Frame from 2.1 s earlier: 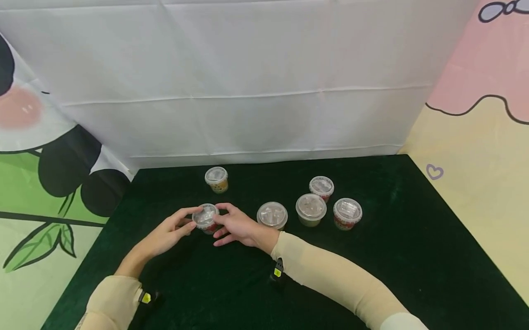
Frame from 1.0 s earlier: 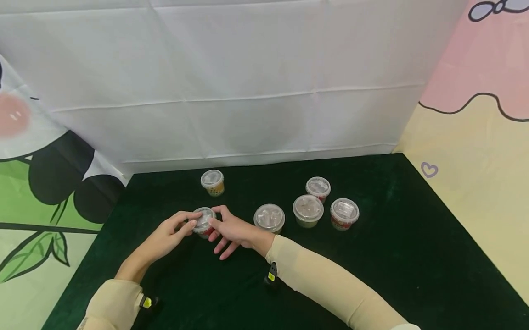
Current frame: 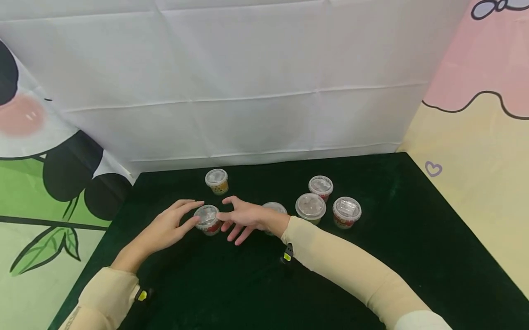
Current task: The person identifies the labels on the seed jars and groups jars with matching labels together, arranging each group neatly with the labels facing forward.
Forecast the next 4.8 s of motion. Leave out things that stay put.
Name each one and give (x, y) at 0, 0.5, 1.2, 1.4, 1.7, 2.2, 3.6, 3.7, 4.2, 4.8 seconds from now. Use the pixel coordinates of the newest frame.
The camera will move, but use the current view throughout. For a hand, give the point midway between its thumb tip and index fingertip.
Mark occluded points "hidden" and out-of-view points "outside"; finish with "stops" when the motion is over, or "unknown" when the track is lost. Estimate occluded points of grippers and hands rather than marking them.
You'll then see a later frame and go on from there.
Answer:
wide seed jar with yellow label: (274, 217) (274, 217) (274, 217) (273, 219) (273, 219) (273, 219) (271, 188) stops
left hand: (196, 210) (238, 209) (263, 218) (261, 216) (260, 216) (260, 217) (252, 178) stops
right hand: (214, 206) (257, 187) (273, 213) stops

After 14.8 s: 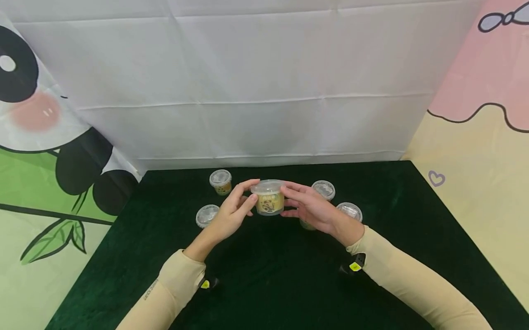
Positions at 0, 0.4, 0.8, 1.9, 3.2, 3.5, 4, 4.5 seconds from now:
wide seed jar with yellow label: (269, 197) (258, 200) (250, 199) (246, 178) stops
left hand: (250, 188) (241, 190) (232, 190) (233, 174) (234, 176) stops
right hand: (272, 186) (262, 189) (253, 189) (244, 172) stops

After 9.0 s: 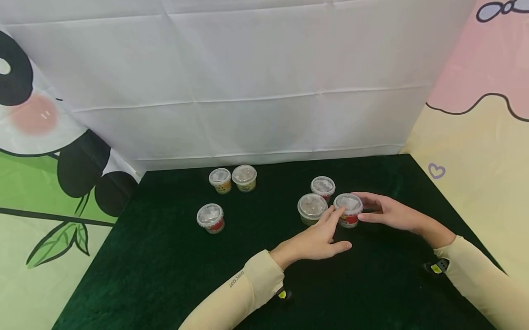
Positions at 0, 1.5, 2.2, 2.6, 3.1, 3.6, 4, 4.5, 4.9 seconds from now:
seed jar with red label: (348, 211) (300, 187) (282, 184) (282, 185) stops
left hand: (339, 223) (285, 185) (266, 183) (265, 184) (267, 185) stops
right hand: (347, 205) (304, 180) (288, 176) (285, 176) (286, 177) (286, 176) (285, 177) (283, 177) (280, 175)

